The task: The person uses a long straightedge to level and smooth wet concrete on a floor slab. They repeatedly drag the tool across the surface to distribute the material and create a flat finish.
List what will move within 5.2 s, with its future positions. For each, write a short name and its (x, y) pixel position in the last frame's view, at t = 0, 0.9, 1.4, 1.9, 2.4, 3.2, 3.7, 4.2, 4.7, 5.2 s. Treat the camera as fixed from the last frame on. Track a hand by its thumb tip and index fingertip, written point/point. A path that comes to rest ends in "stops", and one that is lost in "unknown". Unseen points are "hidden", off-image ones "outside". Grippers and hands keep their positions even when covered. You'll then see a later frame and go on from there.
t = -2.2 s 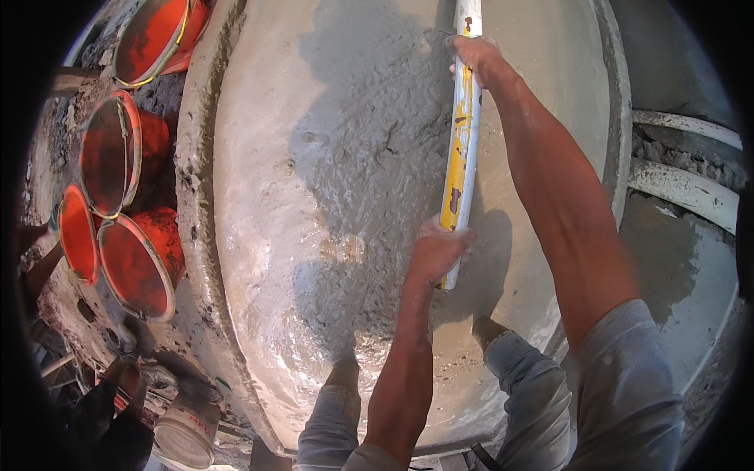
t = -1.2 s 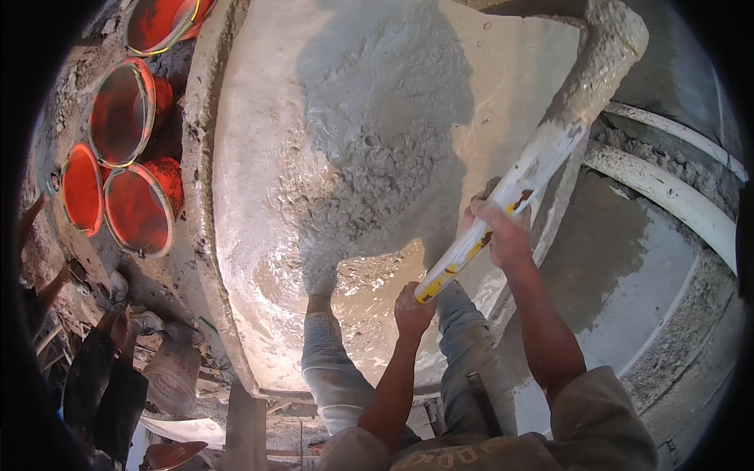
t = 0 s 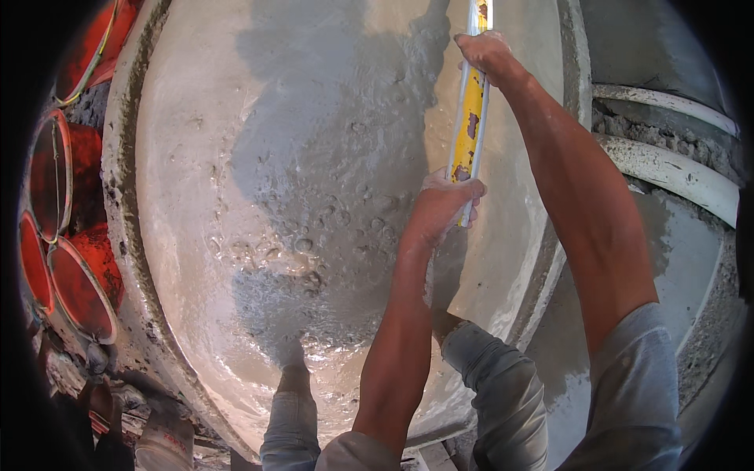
hoe with white and yellow handle: (476, 80) (310, 356) (341, 444) (415, 221) (513, 71) (396, 302) outside (394, 342) (579, 161) (365, 398)
left hand: (482, 187)/(471, 184) outside outside outside (520, 178)/(506, 177) outside/(319, 456) outside outside (481, 324)/(458, 306) outside
right hand: (453, 40)/(471, 49) (297, 292)/(307, 292) (311, 449)/(312, 446) (416, 121)/(410, 130) (491, 18)/(494, 27) (404, 204)/(403, 214) outside (389, 257)/(388, 260) (572, 83)/(569, 91) (370, 368)/(371, 364)

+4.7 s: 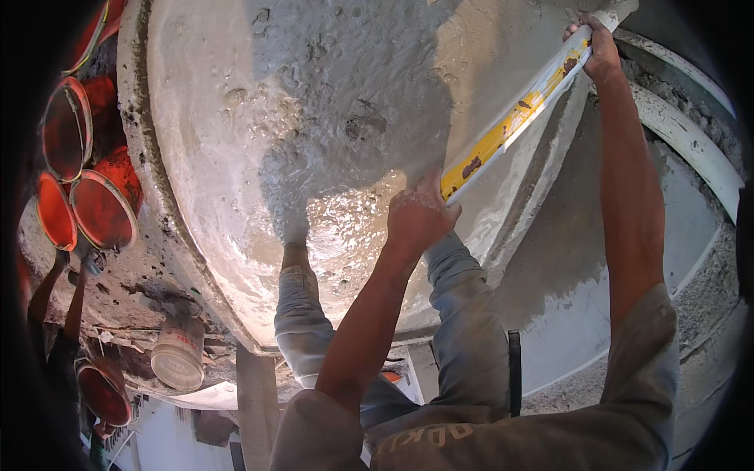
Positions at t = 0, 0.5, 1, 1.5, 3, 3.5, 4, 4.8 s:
hoe with white and yellow handle: (556, 78) (344, 267) (335, 226) (540, 96) (372, 278) (344, 324) (359, 401) (362, 380)
left hand: (447, 206)/(427, 187) (265, 370)/(252, 360) (301, 392)/(291, 393) (409, 225)/(392, 202) (340, 343)/(294, 324) (330, 407)/(320, 402) (378, 426)/(373, 432) (388, 402)/(382, 397)
right hand: (567, 13)/(564, 20) (346, 235)/(349, 233) (330, 175)/(333, 177) (564, 41)/(559, 46) unknown

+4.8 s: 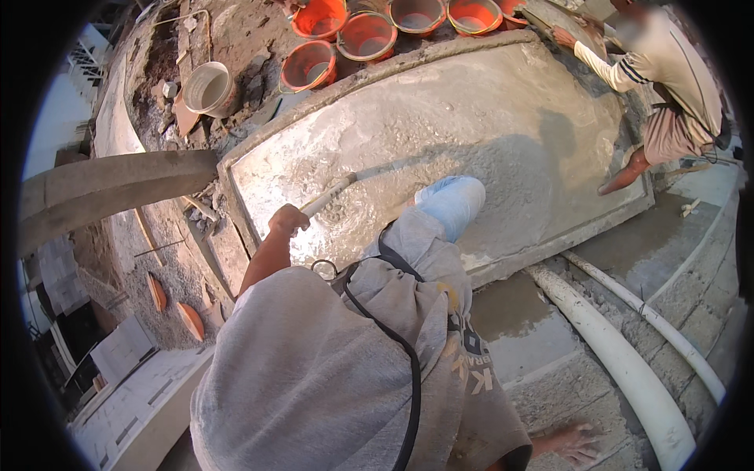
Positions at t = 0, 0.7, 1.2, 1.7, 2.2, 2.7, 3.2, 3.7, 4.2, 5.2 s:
hoe with white and yellow handle: (326, 197) (312, 234) (326, 237) (356, 192) (408, 194) (280, 176) (367, 183) (440, 165) (332, 164) (341, 154)
left hand: (302, 228)/(299, 227) (309, 279)/(309, 274) (336, 279)/(336, 276) (391, 202)/(390, 205) (466, 229)/(460, 236) (338, 190)/(339, 191) (426, 199)/(429, 206) (490, 231)/(485, 232) (388, 189)/(391, 194) (395, 207)/(392, 206)
right hand: (589, 426)/(599, 440) (561, 270)/(571, 261) (493, 135)/(500, 142) (367, 179)/(380, 173) (387, 194)/(394, 196) (255, 174)/(260, 172) (346, 184)/(352, 182) (397, 174)/(399, 166) (312, 161)/(318, 156) (314, 147)/(317, 148)

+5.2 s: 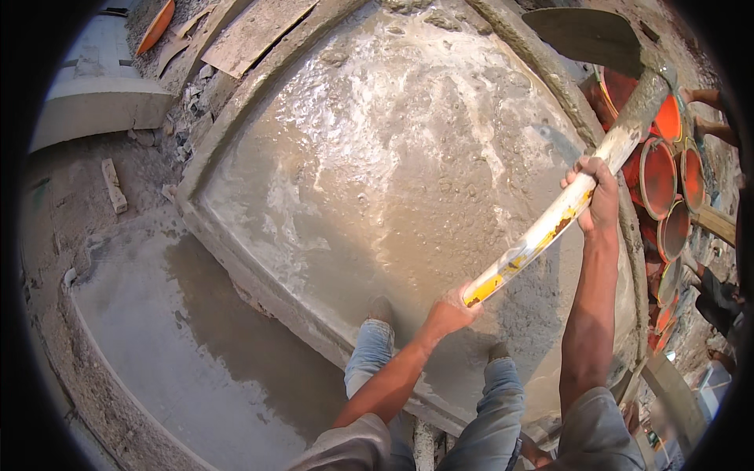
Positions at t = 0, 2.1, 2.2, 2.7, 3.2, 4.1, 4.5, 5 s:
hoe with white and yellow handle: (568, 206) (302, 242) (318, 247) (467, 309) (545, 375) (458, 154) (479, 284) (422, 298)
left hand: (479, 304)/(474, 289) (369, 326)/(363, 326) (396, 330)/(394, 330) (527, 386)/(519, 385) (493, 445)/(486, 444) (459, 268)/(443, 258) (510, 403)/(494, 397) (424, 273)/(420, 284)
right hand: (587, 158)/(580, 159) (275, 216)/(286, 212) (290, 225)/(302, 219) (435, 293)/(440, 290) (527, 380)/(539, 371) (438, 159)/(454, 163) (473, 340)/(489, 327) (442, 372)/(456, 345)

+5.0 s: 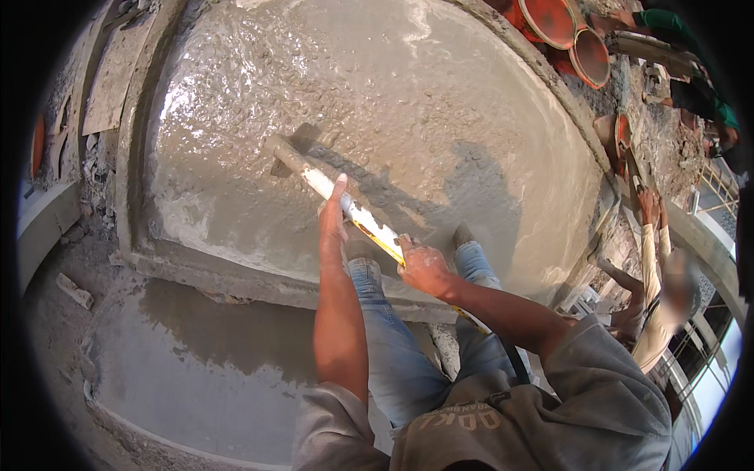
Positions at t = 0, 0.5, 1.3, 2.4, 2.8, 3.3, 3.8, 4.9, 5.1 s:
hoe with white and yellow handle: (351, 208) (328, 201) (561, 246) (269, 14) outside (406, 60) (385, 81) outside outside
left hand: (342, 186)/(347, 198) (240, 187)/(243, 193) (532, 225)/(531, 230) outside outside (410, 39)/(389, 42) (390, 144)/(378, 143) outside outside
right hand: (404, 267)/(405, 237) (444, 220)/(441, 198) (636, 296)/(630, 299) (382, 93)/(390, 84) (367, 72)/(379, 62) (448, 182)/(456, 175) (365, 54)/(371, 60) outside outside

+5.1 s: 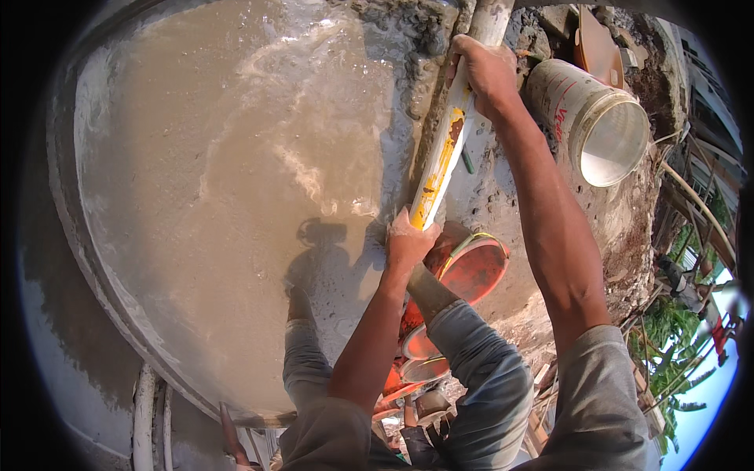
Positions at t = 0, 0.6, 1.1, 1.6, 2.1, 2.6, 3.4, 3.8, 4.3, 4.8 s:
hoe with white and yellow handle: (462, 100) (479, 215) (422, 196) (438, 157) (430, 191) (401, 308) (427, 162) (346, 272) (323, 337) (420, 123)
left hand: (434, 231)/(418, 221) (417, 306)/(402, 297) (406, 329)/(397, 319) (436, 283)/(427, 280) (421, 330)/(427, 320) (389, 362)/(378, 354) (414, 285)/(404, 279) (334, 396)/(330, 391) (258, 397)/(249, 387) (375, 240)/(359, 228)
right hand: (458, 58)/(456, 70) (458, 174)/(458, 181) (405, 162)/(411, 170) (427, 93)/(433, 101) (412, 115)/(417, 120) (371, 316)/(385, 294) (418, 106)/(421, 116) (342, 215)/(342, 219) (301, 334)/(300, 336) (415, 75)/(414, 88)

